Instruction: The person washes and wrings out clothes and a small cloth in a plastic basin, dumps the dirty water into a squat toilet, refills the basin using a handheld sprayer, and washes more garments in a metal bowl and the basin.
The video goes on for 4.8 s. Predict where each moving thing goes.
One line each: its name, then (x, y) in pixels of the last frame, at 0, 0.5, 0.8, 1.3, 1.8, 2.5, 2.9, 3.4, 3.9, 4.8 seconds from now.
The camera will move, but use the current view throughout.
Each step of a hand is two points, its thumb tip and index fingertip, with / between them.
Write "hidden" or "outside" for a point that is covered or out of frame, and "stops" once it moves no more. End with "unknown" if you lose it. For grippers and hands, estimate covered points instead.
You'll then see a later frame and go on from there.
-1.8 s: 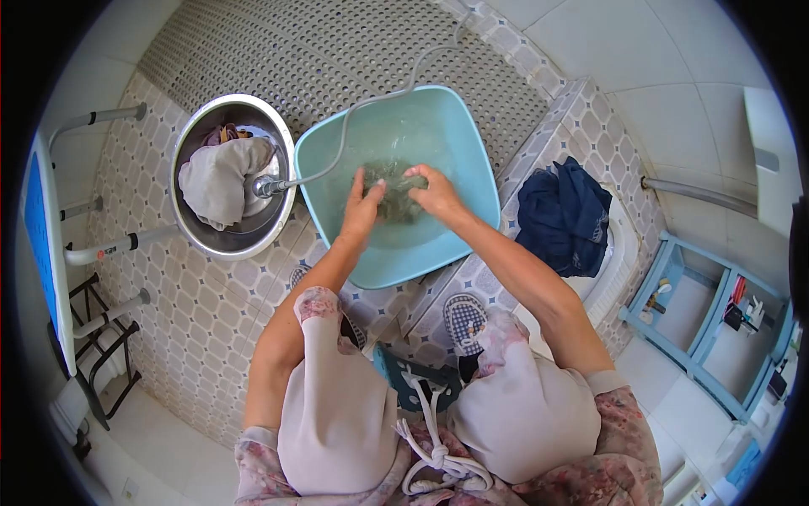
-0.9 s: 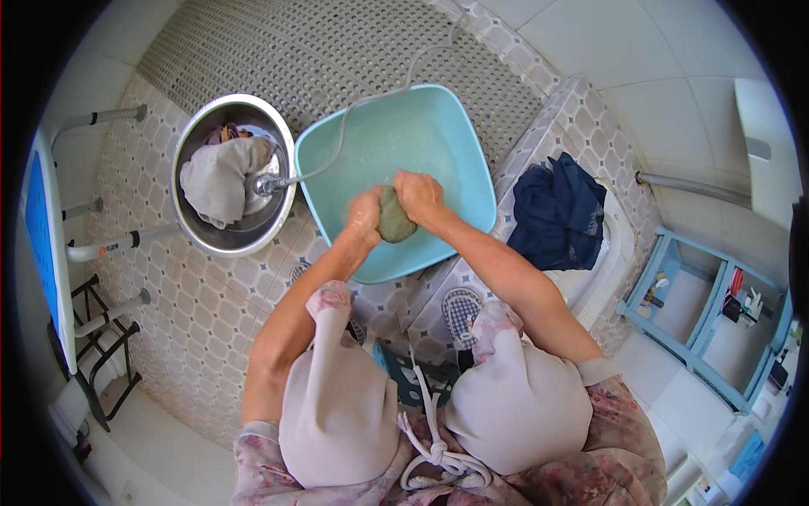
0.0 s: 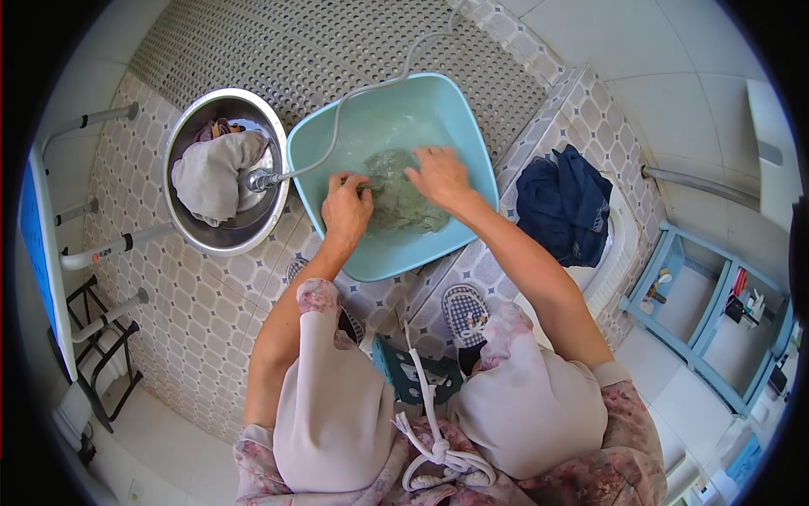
small green cloth: (401, 194) (413, 158) (401, 170) (385, 189) (404, 147) (403, 162) (383, 203) (372, 186) (385, 192) (381, 185)
left hand: (364, 192)/(364, 181) (369, 230)/(370, 220) (378, 231)/(378, 221) (367, 170)/(363, 162) (370, 167)/(369, 159) (407, 219)/(388, 204) (368, 167)/(389, 179) (357, 184)/(373, 184) (358, 172)/(368, 173) (370, 183)/(366, 180)
right hand: (408, 177)/(423, 164) (437, 118)/(442, 114) (438, 130)/(443, 115) (409, 168)/(413, 159) (459, 126)/(475, 112) (409, 206)/(410, 177) (382, 211)/(375, 193) (340, 210)/(350, 204) (402, 154)/(414, 157) (407, 186)/(402, 175)

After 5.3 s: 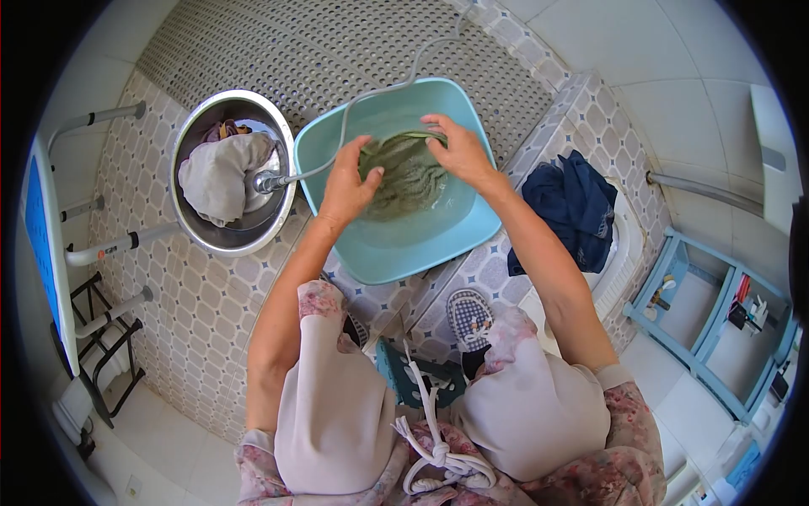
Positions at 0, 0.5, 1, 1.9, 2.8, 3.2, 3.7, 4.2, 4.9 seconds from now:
small green cloth: (403, 172) (399, 167) (393, 181) (396, 202) (403, 208) (411, 202) (384, 203) (393, 239) (423, 186)
left hand: (381, 170)/(370, 144) (368, 194)/(366, 160) (378, 187)/(380, 208) (402, 201)/(420, 205) (430, 218)/(419, 217) (415, 221)/(395, 189) (398, 191)/(393, 181) (415, 227)/(424, 224) (416, 196)/(414, 171)
right hand: (427, 140)/(425, 121) (422, 179)/(426, 144) (420, 207)/(416, 180) (401, 176)/(410, 179) (392, 174)/(392, 175) (412, 171)/(411, 174) (408, 192)/(396, 186) (424, 238)/(414, 202) (450, 211)/(448, 207)

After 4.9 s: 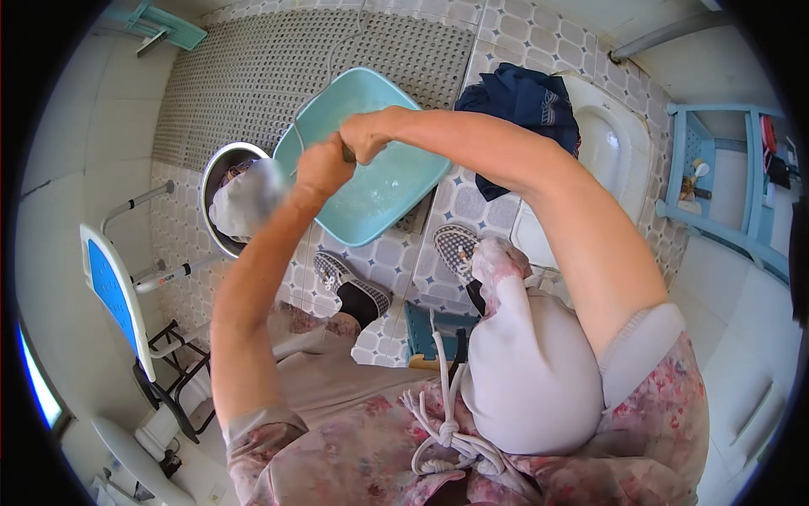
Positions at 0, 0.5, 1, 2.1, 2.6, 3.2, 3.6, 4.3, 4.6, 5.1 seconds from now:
small green cloth: (346, 149) (317, 163) (332, 189) (337, 172) (369, 161) (397, 171) (380, 185) (335, 218) (226, 247) (103, 334)
left hand: (350, 159)/(342, 143) (320, 154)/(334, 159) (349, 174)/(346, 175) (356, 162)/(353, 172) (378, 157)/(357, 163) (396, 186)/(373, 173) (363, 179)/(358, 170) (323, 220)/(319, 199) (216, 259)/(214, 247) (100, 324)/(97, 337)
right hand: (370, 157)/(370, 155) (319, 139)/(315, 110) (310, 166)/(293, 166) (286, 148)/(301, 162) (343, 124)/(344, 138) (382, 141)/(383, 147) (365, 152)/(358, 160) (330, 184)/(337, 207) (376, 195)/(381, 199) (388, 186)/(390, 189)

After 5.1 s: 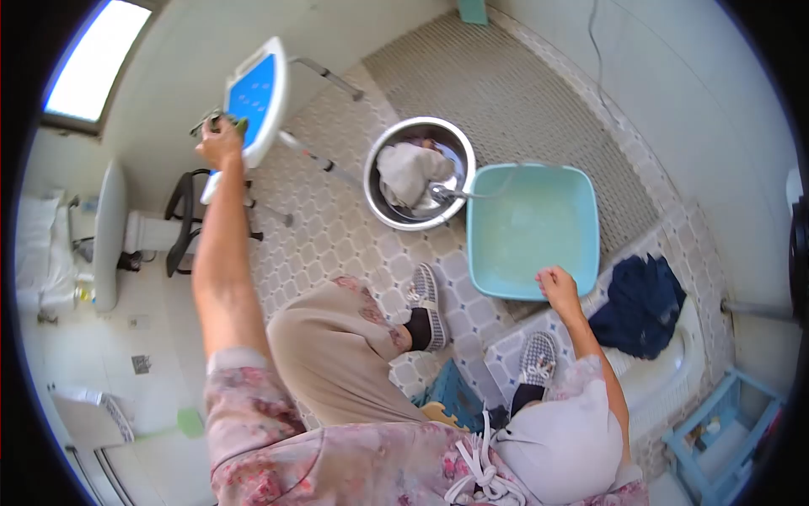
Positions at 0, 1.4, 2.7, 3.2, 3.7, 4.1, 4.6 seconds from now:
small green cloth: (221, 125) (239, 144) stops
turquoise plastic basin: (532, 231) (535, 251) (531, 238) stops
chrome handheld sprayer with hose: (442, 192) (442, 192) (442, 192) (441, 194) (428, 192) (426, 203) (432, 202)
left hand: (227, 117)/(209, 121) (471, 244)/(476, 236) (474, 234)/(476, 231) (468, 200)/(464, 196) (428, 158)/(420, 165) (473, 179)/(460, 174) (466, 229)/(465, 227)
right hand: (542, 274)/(539, 277) (595, 267)/(599, 271) (590, 255)/(593, 253) (590, 256)/(593, 254) (590, 255)/(593, 254) (590, 256)/(593, 254) (589, 260)/(591, 261)

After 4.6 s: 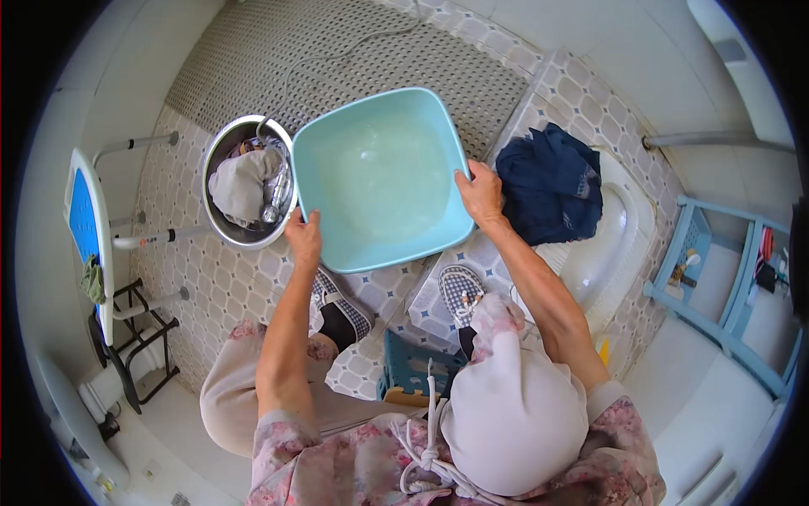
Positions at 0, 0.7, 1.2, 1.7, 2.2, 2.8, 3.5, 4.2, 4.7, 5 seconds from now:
turquoise plastic basin: (383, 180) (572, 216) (628, 328) (615, 352) (621, 354) (638, 343) (649, 330) (629, 345) (657, 222) (485, 115)
left hand: (315, 211)/(315, 209) (474, 172)/(476, 168) (603, 305)/(595, 291) (585, 325)/(576, 314) (588, 326)/(575, 322) (577, 333)/(573, 336) (577, 339)/(573, 344) (590, 331)/(587, 323) (485, 154)/(489, 153) (268, 168)/(277, 166)
right hand: (459, 171)/(464, 170) (625, 273)/(623, 264) (640, 377)/(639, 371) (631, 397)/(629, 393) (646, 394)/(643, 389) (698, 328)/(690, 336) (715, 287)/(707, 308) (653, 400)/(653, 394) (706, 298)/(705, 279) (591, 154)/(584, 138)

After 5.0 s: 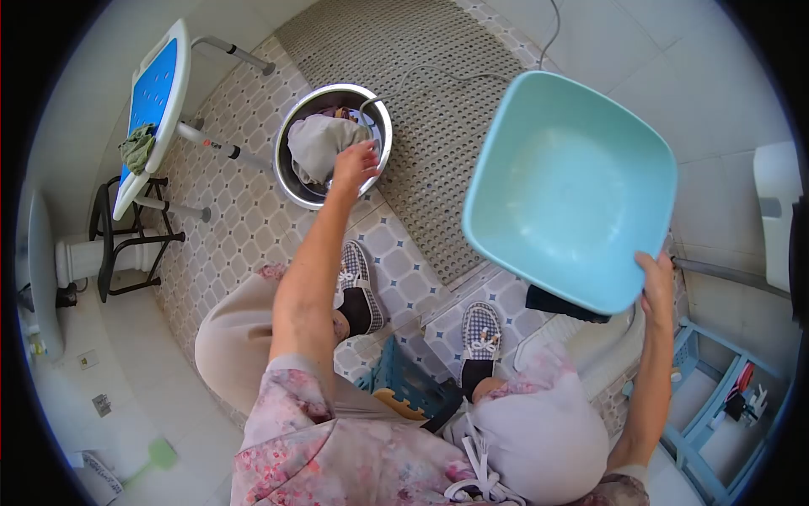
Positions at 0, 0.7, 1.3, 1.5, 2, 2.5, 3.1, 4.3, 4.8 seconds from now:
turquoise plastic basin: (570, 190) (495, 192) (487, 192) (475, 197) (467, 206) (458, 200) (474, 182) (465, 195) (423, 181)
chrome handheld sprayer with hose: (348, 173) (355, 168) (366, 145) (470, 183) (517, 179) (500, 123) (462, 198) (447, 175) (459, 139)
left hand: (367, 142)/(373, 145) (349, 181)/(338, 175) (374, 134)/(379, 154) (484, 181)/(480, 193) (532, 180)/(532, 173) (511, 130)/(511, 111) (468, 212)/(474, 189) (452, 184)/(455, 166) (475, 146)/(469, 121)
right hand: (638, 253)/(635, 239) (557, 226)/(556, 216) (546, 226)/(545, 219) (534, 232)/(532, 224) (527, 240)/(525, 230) (524, 234)/(521, 226) (531, 227)/(526, 219) (528, 231)/(524, 225) (496, 216)/(490, 207)

